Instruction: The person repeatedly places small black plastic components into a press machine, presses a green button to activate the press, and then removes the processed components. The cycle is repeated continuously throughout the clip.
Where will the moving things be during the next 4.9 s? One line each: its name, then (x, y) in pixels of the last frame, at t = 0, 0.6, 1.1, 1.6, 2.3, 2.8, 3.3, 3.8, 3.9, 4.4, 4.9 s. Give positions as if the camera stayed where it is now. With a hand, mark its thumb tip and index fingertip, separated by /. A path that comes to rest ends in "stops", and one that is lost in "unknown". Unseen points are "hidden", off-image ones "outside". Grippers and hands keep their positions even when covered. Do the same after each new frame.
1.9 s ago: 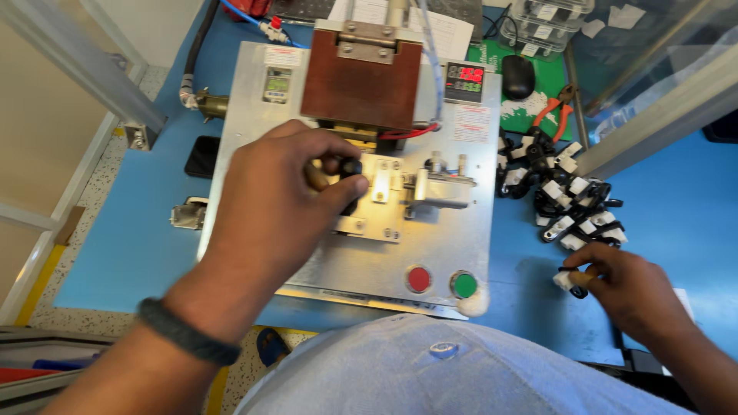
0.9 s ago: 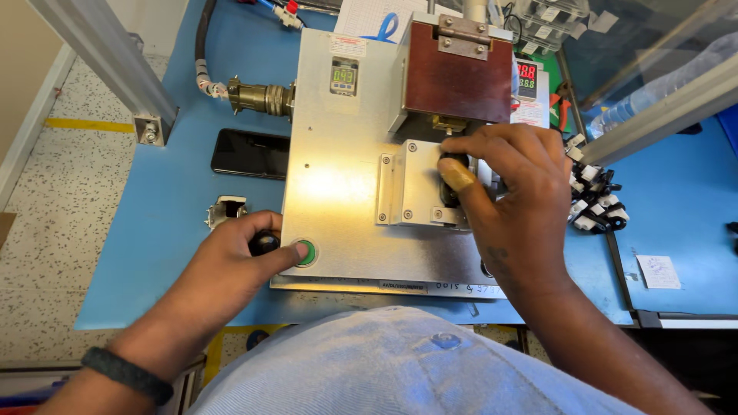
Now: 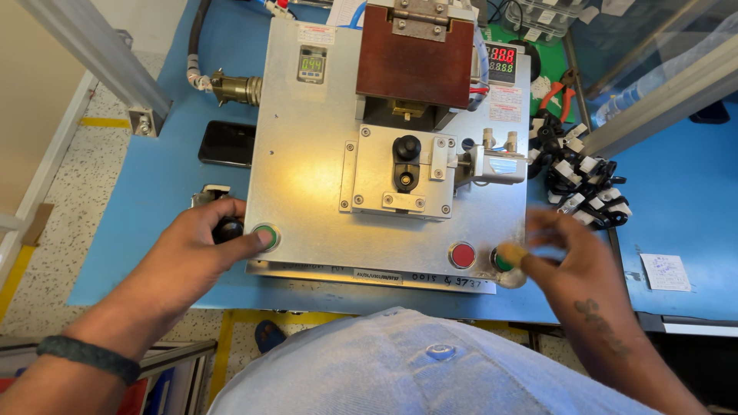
black plastic component: (228, 231) (234, 223) (240, 229) (236, 225) (219, 228) (180, 194) (362, 145) (179, 166) (170, 205) (220, 227) (215, 235)
black plastic component: (406, 164) (408, 149) (402, 156) (406, 163) (406, 163) (406, 163) (407, 157) (215, 163) (196, 200) (232, 221) (229, 227)
black plastic component: hidden hidden hidden hidden hidden (599, 168) (589, 143) (394, 161) (393, 162) (401, 165) (401, 165)
left hand: (277, 237)/(269, 228) (274, 245)/(259, 210) (274, 249)/(260, 216) (268, 230)/(267, 229) (270, 233)/(265, 227) (253, 205)/(236, 178) (428, 150)/(410, 127) (222, 147)/(208, 143) (205, 190)/(196, 185) (263, 236)/(265, 226) (271, 240)/(266, 232)
right hand: (512, 247)/(521, 224) (399, 170)/(384, 156) (402, 144)/(390, 138) (483, 182)/(486, 161) (499, 254)/(501, 258) (597, 171)/(608, 159) (601, 142)/(608, 134) (383, 137)/(398, 127) (379, 146)/(389, 133) (471, 182)/(496, 150) (498, 258)/(501, 249)

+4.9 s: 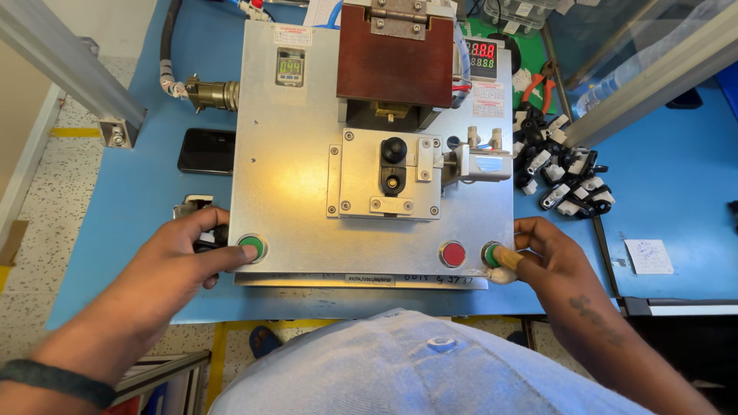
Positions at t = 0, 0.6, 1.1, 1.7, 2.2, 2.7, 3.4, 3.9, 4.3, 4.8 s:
black plastic component: (205, 244) (169, 238) (155, 244) (188, 225) (192, 230) (194, 234) (223, 200) (167, 212) (126, 222) (172, 227)
black plastic component: (220, 235) (194, 229) (185, 235) (214, 221) (216, 226) (214, 229) (242, 189) (353, 133) (152, 205) (190, 222)
black plastic component: (393, 166) (390, 161) (386, 159) (384, 158) (391, 165) (391, 165) (391, 165) (385, 161) (193, 210) (209, 221)
black plastic component: hidden hidden hidden hidden hidden hidden (546, 169) (516, 125) (377, 165) (384, 166)
left hand: (264, 246)/(259, 239) (212, 230)/(217, 212) (209, 224)/(212, 224) (251, 234)/(244, 229) (256, 239)/(250, 235) (252, 246)/(241, 238) (281, 192)/(273, 190) (401, 146)/(385, 121) (188, 200)/(185, 188) (245, 244)/(231, 229)
right hand: (494, 253)/(497, 244) (378, 164)/(368, 144) (392, 147)/(378, 133) (397, 163)/(379, 144) (491, 256)/(494, 245) (497, 255)/(491, 248) (533, 171)/(543, 157) (527, 128)/(527, 104) (360, 151)/(369, 137) (472, 194)/(503, 153)

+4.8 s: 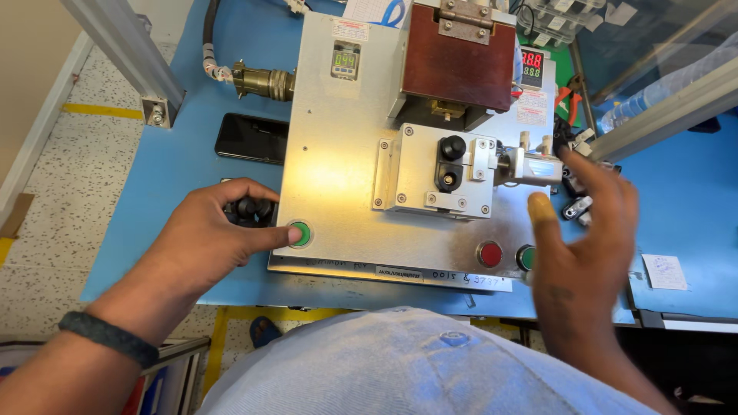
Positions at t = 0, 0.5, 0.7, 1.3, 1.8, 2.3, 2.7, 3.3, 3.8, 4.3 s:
black plastic component: (247, 209) (246, 215) (247, 215) (204, 225) (231, 208) (243, 210) (243, 214) (230, 217) (395, 126) (280, 119)
black plastic component: (264, 209) (260, 214) (262, 213) (237, 227) (255, 211) (262, 216) (261, 218) (252, 220) (412, 134) (308, 127)
black plastic component: (450, 164) (450, 164) (450, 164) (445, 160) (442, 161) (446, 167) (446, 167) (446, 167) (441, 164) (336, 144)
black plastic component: hidden hidden hidden hidden hidden hidden hidden hidden (529, 216) (442, 173)
left hand: (300, 233)/(284, 218) (302, 238)/(287, 220) (293, 229)/(288, 215) (246, 215)/(242, 215) (287, 212)/(278, 215) (301, 231)/(275, 225) (301, 234)/(279, 230) (284, 229)/(268, 224) (444, 156)/(430, 123) (341, 139)/(335, 125)
right hand: (530, 199)/(565, 162) (524, 259)/(523, 258) (543, 241)/(548, 219) (454, 168)/(452, 158) (461, 148)/(455, 143) (522, 190)/(530, 168) (527, 261)/(521, 254) (541, 219)/(534, 217) (529, 226)/(522, 207) (461, 171)/(446, 142)

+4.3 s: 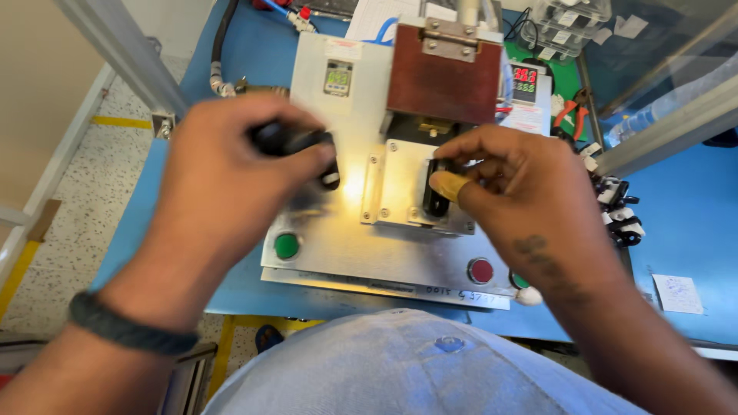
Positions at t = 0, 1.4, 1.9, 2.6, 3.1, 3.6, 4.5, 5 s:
black plastic component: (269, 137) (179, 243) hidden hidden hidden hidden hidden hidden
black plastic component: (297, 144) (201, 233) hidden hidden hidden hidden hidden hidden
black plastic component: (326, 160) (221, 224) hidden hidden hidden hidden hidden hidden
black plastic component: (437, 188) (426, 180) (422, 181) (440, 179) (434, 183) (420, 182) (415, 190) (415, 190)
small brass rod tool: hidden hidden hidden (91, 250) (245, 243) (237, 243) (245, 248) (254, 247)
left hand: (329, 156)/(324, 142) (244, 236)/(218, 220) unknown
right hand: (453, 188)/(438, 158) (538, 209)/(550, 176) (418, 195)/(414, 182) (441, 183)/(431, 182) (531, 255)/(547, 237) (421, 188)/(415, 156) (511, 276)/(511, 272) (524, 248)/(526, 247)

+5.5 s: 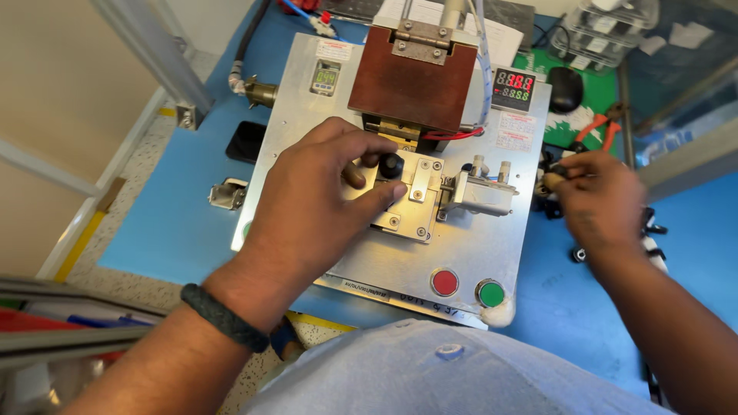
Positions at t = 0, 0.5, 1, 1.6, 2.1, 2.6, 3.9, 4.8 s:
black plastic component: (389, 179) (320, 123) (221, 240) (227, 229) (229, 232) (240, 226) (235, 222) (212, 212)
black plastic component: (558, 176) (415, 190) (408, 183) (399, 188) (399, 188) (399, 180) (385, 183) (385, 183)
small brass rod tool: (239, 182) (258, 113) hidden hidden hidden hidden hidden hidden
left hand: (401, 192)/(392, 148) (307, 117)/(285, 100) (227, 209)/(243, 208) (262, 237)/(262, 228) (260, 246)/(257, 232) (257, 250)/(255, 213) (260, 231)/(261, 227) (257, 227)/(248, 218)
right hand: (548, 179)/(562, 161) (396, 187)/(399, 156) (371, 174)/(377, 146) (494, 300)/(507, 291) (470, 267)/(504, 226) (361, 193)/(351, 172) (489, 302)/(500, 288) (513, 258)/(517, 255)

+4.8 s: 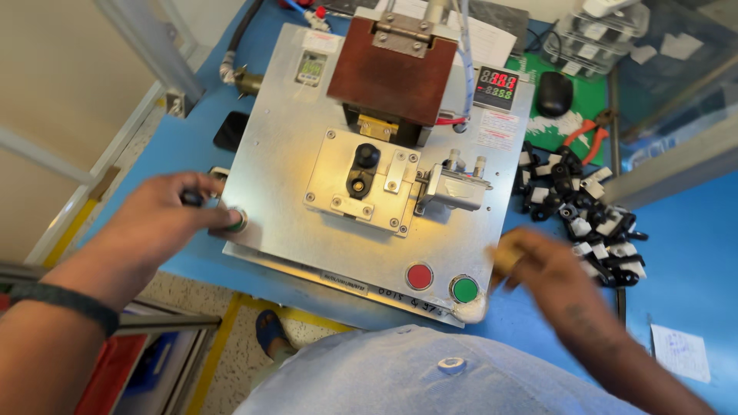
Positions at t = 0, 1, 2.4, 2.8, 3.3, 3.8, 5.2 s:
black plastic component: (194, 198) (244, 56) (187, 207) (167, 207) (120, 181) (171, 193) (176, 199)
black plastic component: (362, 171) (308, 91) (206, 205) (190, 216) (153, 187) (203, 196) (198, 203)
black plastic component: hidden (372, 171) (356, 172) (356, 172) (367, 168) (371, 173) (358, 177)
left hand: (237, 214)/(230, 205) (300, 76)/(290, 75) (234, 225)/(232, 219) (198, 201)/(213, 198) (161, 175)/(164, 174) (218, 197)/(218, 207) (230, 222)/(222, 213)
right hand: (496, 253)/(501, 251) (371, 170)/(373, 137) (461, 291)/(467, 289) (382, 189)/(390, 155) (329, 169)/(315, 158) (330, 151)/(317, 143) (454, 291)/(466, 291)

